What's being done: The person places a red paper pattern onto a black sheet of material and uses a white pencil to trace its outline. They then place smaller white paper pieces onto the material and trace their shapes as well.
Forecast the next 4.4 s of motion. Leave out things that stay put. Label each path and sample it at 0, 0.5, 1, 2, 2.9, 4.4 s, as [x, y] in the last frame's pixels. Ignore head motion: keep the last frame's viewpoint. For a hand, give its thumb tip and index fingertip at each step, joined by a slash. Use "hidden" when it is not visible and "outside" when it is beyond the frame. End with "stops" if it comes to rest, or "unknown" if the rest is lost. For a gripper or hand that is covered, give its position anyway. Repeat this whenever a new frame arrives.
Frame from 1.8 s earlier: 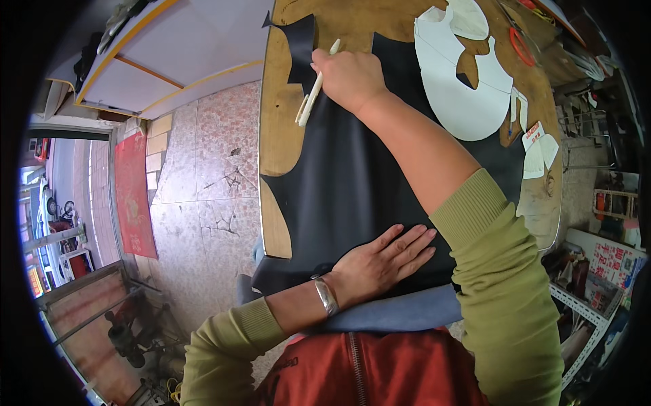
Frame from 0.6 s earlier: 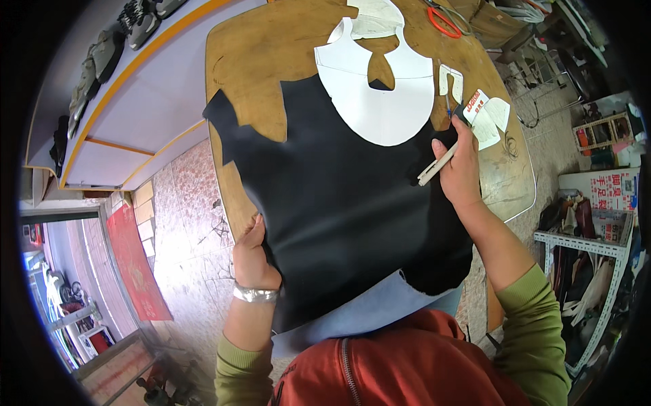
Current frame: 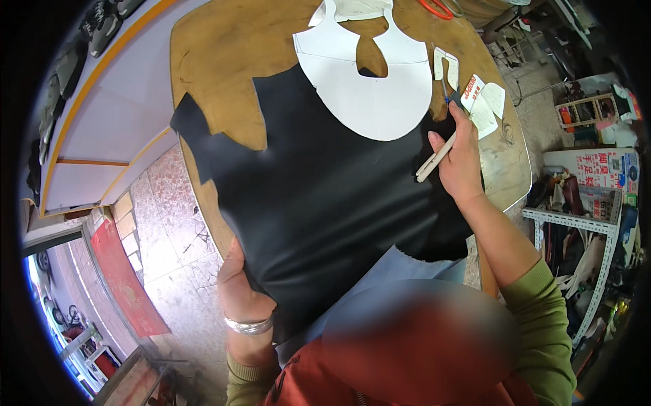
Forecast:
black leather sheet: [336, 203] [316, 337] outside [482, 401] [531, 336] [531, 336]
large red and white paper pattern: [372, 93] [372, 93] [372, 93] [372, 93] [377, 102] [421, 215]
white pen: [436, 158] [440, 140] [477, 337] [465, 270] [440, 154] [467, 181]
left hand: [237, 237]/[253, 217] [288, 349]/[248, 338] [346, 370]/[353, 358] [335, 335]/[331, 319] [329, 125]/[322, 110] [394, 239]/[391, 224]
right hand: [430, 134]/[452, 108] [429, 122]/[447, 100] [465, 363]/[440, 321] [445, 271]/[454, 251] [435, 129]/[449, 109] [453, 176]/[467, 148]

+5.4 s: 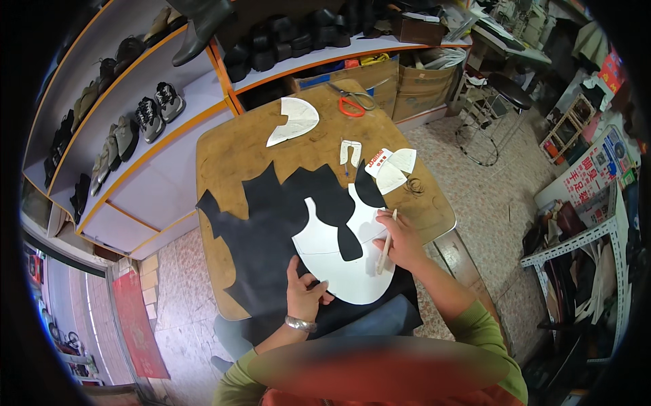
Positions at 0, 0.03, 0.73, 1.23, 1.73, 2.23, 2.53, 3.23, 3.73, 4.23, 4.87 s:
black leather sheet: [290, 254] [290, 254] [290, 254] [290, 254] [290, 254] [297, 261] [299, 263] [292, 251] [303, 260] [309, 266] [318, 261]
large red and white paper pattern: [349, 268] [349, 268] [343, 223] [348, 221] [349, 221] [318, 203] stops
white pen: [388, 242] [388, 242] [402, 242] [394, 248] [393, 247] [399, 236] [399, 226] [378, 204] [373, 330] [381, 334] [377, 345]
left hand: [326, 283]/[311, 262] [325, 282]/[307, 260] [303, 247]/[314, 240] [309, 244]/[321, 237] [304, 244]/[322, 233] [238, 251]/[220, 235] [246, 263]/[232, 241] [232, 240]/[219, 219] [275, 364]/[252, 345] [248, 377]/[239, 369] [251, 337]/[243, 331]
right hand: [376, 240]/[381, 218] [376, 239]/[381, 218] [387, 226]/[393, 208] [379, 245]/[385, 221] [380, 244]/[385, 222] [387, 229]/[396, 208] [393, 219]/[397, 210] [373, 196]/[380, 187] [367, 338]/[351, 319] [376, 346]/[358, 321] [372, 347]/[353, 339]

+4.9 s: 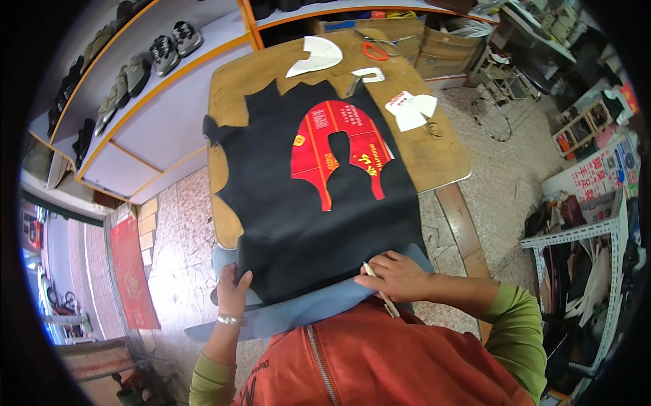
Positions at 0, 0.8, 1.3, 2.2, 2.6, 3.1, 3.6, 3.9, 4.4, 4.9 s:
black leather sheet: [325, 198] [324, 211] [315, 196] [315, 196] [315, 196] [315, 196] [320, 193] [319, 190] [323, 190] [303, 179]
large red and white paper pattern: [339, 130] [339, 130] [335, 132] [309, 137] [293, 138] [293, 139] [293, 138] [293, 137] [308, 137] [309, 140]
white pen: [380, 289] [384, 300] [376, 180] [364, 163] [324, 151] [322, 152] [380, 150] [380, 154] [377, 156] [350, 158]
left hand: [247, 272]/[239, 266] [302, 224]/[275, 192] [303, 247]/[306, 219] [271, 152]/[268, 137] [245, 155]/[241, 144] [251, 141]/[238, 124] [287, 213]/[262, 178] [289, 209]/[267, 175] [298, 213]/[284, 181] [267, 160]/[264, 159]
right hand: [375, 292]/[356, 279] [372, 312]/[362, 293] [361, 184]/[366, 153] [349, 171]/[352, 138] [311, 158]/[313, 127] [309, 155]/[310, 127] [378, 139]/[394, 122] [385, 139]/[396, 128] [366, 151]/[376, 120] [338, 159]/[342, 128]

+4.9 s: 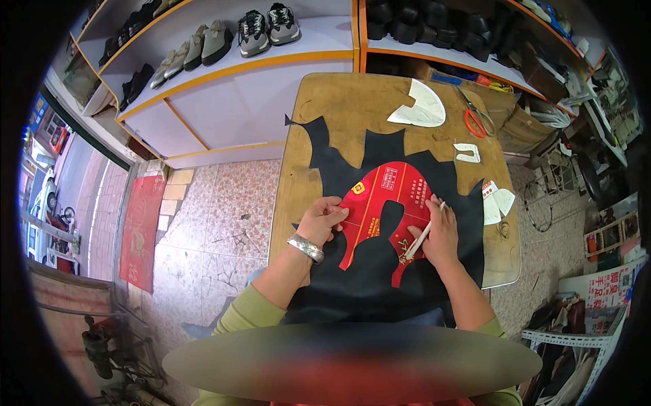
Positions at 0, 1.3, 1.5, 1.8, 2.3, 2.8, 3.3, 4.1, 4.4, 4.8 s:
large red and white paper pattern: [390, 198] [393, 196] [390, 196] [376, 202] [370, 204] stops
white pen: [424, 232] [421, 234] [420, 233] [415, 232] [407, 229] [401, 233] [409, 215] [405, 201] [407, 193] [412, 185]
left hand: [346, 209]/[340, 202] [366, 189]/[352, 185] [364, 193]/[353, 192] [342, 209]/[335, 186] [334, 214]/[326, 191] [334, 223]/[324, 212] [365, 280]/[354, 244] [338, 280]/[333, 247] [339, 283]/[337, 242] [339, 284]/[344, 231]
right hand: [412, 228]/[429, 200] [405, 231]/[423, 201] [404, 232]/[421, 201] [399, 230]/[413, 199] [392, 228]/[402, 196] [387, 232]/[396, 202] [397, 210]/[411, 188] [393, 197]/[406, 182] [395, 188]/[407, 178] [400, 184]/[409, 175]

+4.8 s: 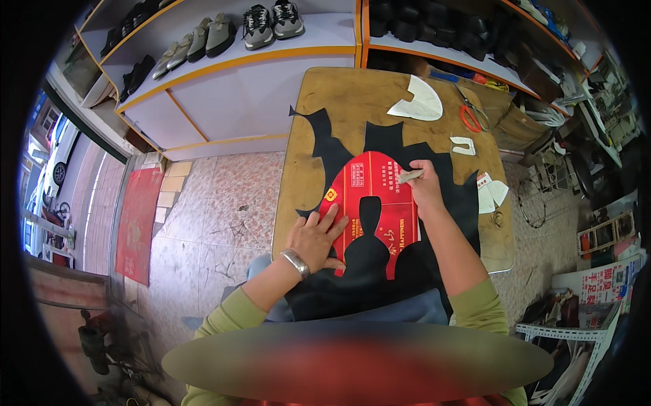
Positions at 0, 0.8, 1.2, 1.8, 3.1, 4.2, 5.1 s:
white pen: [411, 176] [396, 197] [440, 146] [439, 116] stops
left hand: [341, 268]/[346, 217] [348, 266]/[343, 222] [348, 261]/[342, 222] [350, 261]/[343, 221] [354, 226]/[356, 191] [382, 219]/[366, 187] [380, 215]/[366, 183]
right hand: [400, 173]/[408, 165] [395, 187]/[394, 176] [444, 141]/[447, 133] [459, 149]/[457, 138] [388, 270]/[393, 247] [399, 269]/[388, 259] [394, 268]/[386, 256]

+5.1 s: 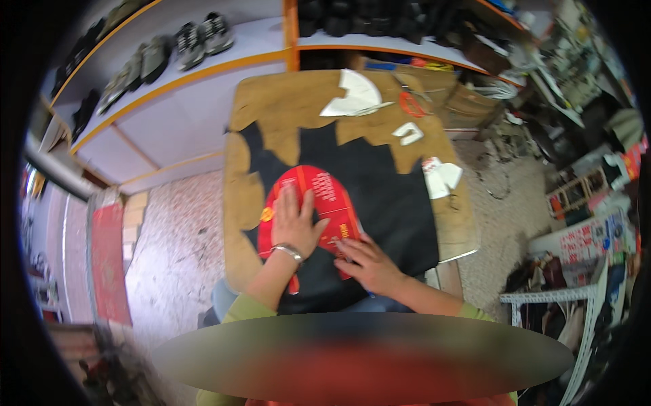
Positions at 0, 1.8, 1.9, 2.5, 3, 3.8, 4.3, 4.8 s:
thin blue marking pen: [351, 259] hidden hidden [479, 152] [306, 165] [296, 190] stops
small white paper piece with red print: [431, 165] [446, 169] [435, 170] [454, 144] [278, 162] [274, 168] [266, 166] [277, 165]
left hand: [326, 220]/[308, 189] [334, 220]/[318, 188] [332, 220]/[315, 189] [332, 219]/[314, 189] [333, 220]/[315, 190] [273, 180]/[263, 155] [254, 161]/[248, 152] [266, 174]/[258, 167]
right hand: [350, 271]/[339, 261] [440, 176]/[444, 163] [438, 177]/[442, 164] [463, 148]/[461, 144] [293, 163]/[296, 159] [292, 188]/[287, 178] [291, 190]/[288, 174] [291, 189]/[290, 169]

